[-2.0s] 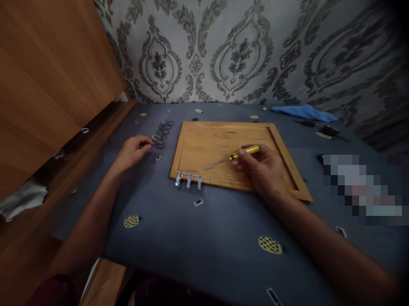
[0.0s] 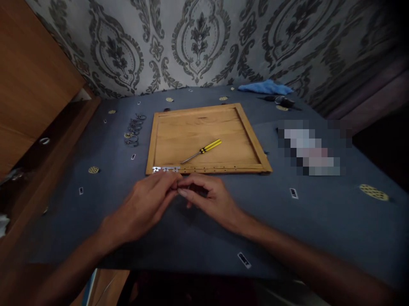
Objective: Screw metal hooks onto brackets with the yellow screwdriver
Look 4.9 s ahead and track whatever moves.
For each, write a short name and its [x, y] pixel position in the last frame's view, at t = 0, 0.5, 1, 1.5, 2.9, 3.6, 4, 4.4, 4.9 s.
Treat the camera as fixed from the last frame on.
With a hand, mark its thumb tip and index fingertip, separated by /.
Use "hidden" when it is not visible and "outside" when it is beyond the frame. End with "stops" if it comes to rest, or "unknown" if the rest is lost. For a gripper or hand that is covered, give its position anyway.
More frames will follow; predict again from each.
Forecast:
small metal screw: [178, 189] [181, 192] [184, 195] [186, 198] [178, 171] [177, 172] [179, 171] hidden hidden
left hand: [175, 187]/[183, 187] [178, 207]/[193, 198] [180, 204]/[193, 197] [181, 198]/[191, 189] [196, 229]/[198, 228] [187, 212]/[192, 218] [166, 179]/[169, 177] [167, 180]/[169, 177] [173, 181]/[171, 176]
right hand: [176, 191]/[174, 194] [177, 205]/[185, 210] [182, 206]/[188, 209] [186, 199]/[186, 203] [180, 173]/[181, 178] [176, 173]/[181, 179] [179, 172]/[179, 176] [177, 186]/[175, 186] [182, 187]/[183, 190]

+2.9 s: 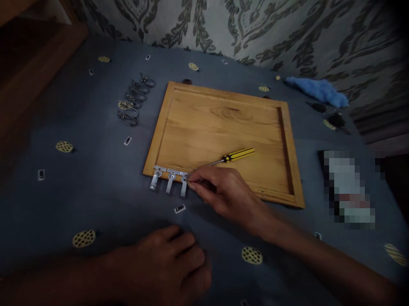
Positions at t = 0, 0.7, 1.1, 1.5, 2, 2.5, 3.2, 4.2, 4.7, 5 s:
small metal screw: [188, 179] [185, 179] [189, 181] hidden hidden hidden hidden [204, 251] [203, 256] [180, 181]
left hand: [201, 272]/[201, 266] [199, 262]/[200, 258] [172, 195]/[178, 194] [171, 192]/[177, 192] [179, 195]/[180, 191] [183, 193]/[187, 175] [181, 191]/[185, 175] [203, 251]/[212, 254] [198, 254]/[196, 259] [181, 185]/[179, 184]
right hand: [190, 182]/[189, 189] [183, 181]/[189, 189] [191, 183]/[188, 187] [181, 198]/[178, 195] [187, 199]/[187, 202] [192, 200]/[188, 204] [198, 201]/[196, 208] [202, 273]/[207, 222] [201, 247]/[201, 225] [205, 195]/[192, 186]

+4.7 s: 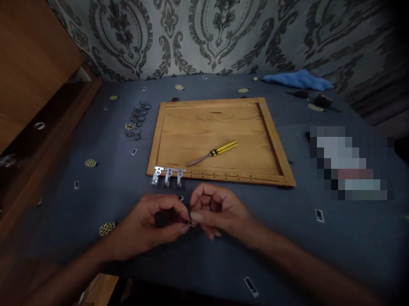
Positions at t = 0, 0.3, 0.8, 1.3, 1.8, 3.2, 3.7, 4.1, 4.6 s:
small metal screw: [191, 223] [169, 170] [179, 170] [182, 170] hidden hidden hidden hidden [181, 171]
left hand: [188, 222]/[186, 225] [170, 172]/[169, 172] [177, 169]/[176, 172] [180, 170]/[178, 173] [181, 171]/[176, 175] [182, 168]/[179, 177] [184, 172]/[184, 179] [185, 178]/[180, 167] [185, 189]/[181, 171]
right hand: [186, 212]/[193, 204] [194, 182]/[184, 177] [195, 182]/[180, 177] [195, 182]/[183, 177] [194, 182]/[182, 177] [194, 181]/[181, 177] [193, 183]/[180, 177] stops

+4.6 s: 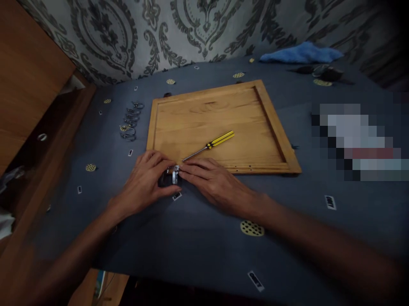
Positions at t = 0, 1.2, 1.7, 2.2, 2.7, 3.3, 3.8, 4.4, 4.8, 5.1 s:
yellow and black screwdriver: [210, 145] [210, 145] [210, 145] [210, 145] [210, 145] [210, 145] [210, 146] [209, 138] [178, 146] [178, 147]
right hand: [189, 181]/[176, 176] [182, 173]/[178, 171] [179, 172]/[178, 173] [180, 168]/[179, 173] [179, 168]/[178, 171] [180, 162]/[185, 168] [226, 144]/[218, 138] [205, 123]/[220, 128] [167, 136]/[187, 140] [165, 138]/[184, 140]

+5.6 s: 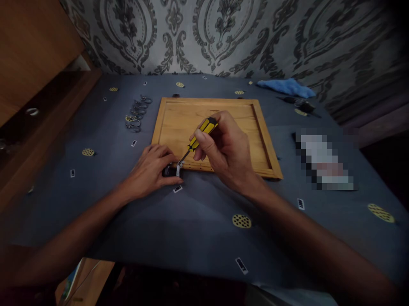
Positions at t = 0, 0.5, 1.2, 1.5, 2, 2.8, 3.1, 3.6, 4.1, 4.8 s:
yellow and black screwdriver: [198, 139] [190, 140] [199, 140] [193, 140] [198, 149] [202, 140] [199, 142] [198, 142] [189, 145] [178, 141]
right hand: [186, 131]/[202, 136] [164, 134]/[191, 141] [167, 140]/[185, 132] [158, 140]/[183, 135] [166, 142]/[191, 142] [172, 126]/[196, 132] [171, 128]/[193, 134] [170, 130]/[188, 136] [164, 138]/[180, 140] [154, 130]/[168, 136]

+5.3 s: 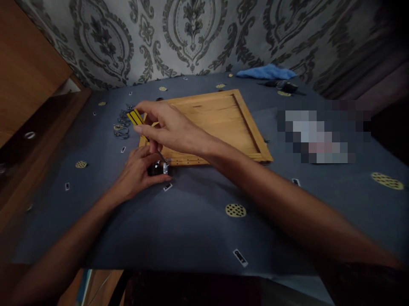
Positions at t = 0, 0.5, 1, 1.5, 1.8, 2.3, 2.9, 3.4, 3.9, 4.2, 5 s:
yellow and black screwdriver: [143, 129] [144, 131] [144, 130] [143, 131] [142, 131] [138, 133] [149, 121] [152, 127] stops
left hand: [172, 175]/[164, 165] [172, 175]/[166, 164] [172, 175]/[165, 164] [172, 176]/[166, 162] [171, 176]/[166, 163] [173, 176]/[167, 163] [174, 176]/[166, 162] [174, 176]/[166, 162] [173, 177]/[163, 160] [171, 175]/[163, 151] [166, 178]/[164, 150]
right hand: [130, 128]/[140, 127] [133, 129]/[138, 124] [133, 130]/[135, 122] [130, 130]/[141, 124] [129, 130]/[140, 124] [127, 132]/[135, 129] [134, 117]/[153, 114] [141, 125]/[155, 121] [141, 127]/[153, 124] stops

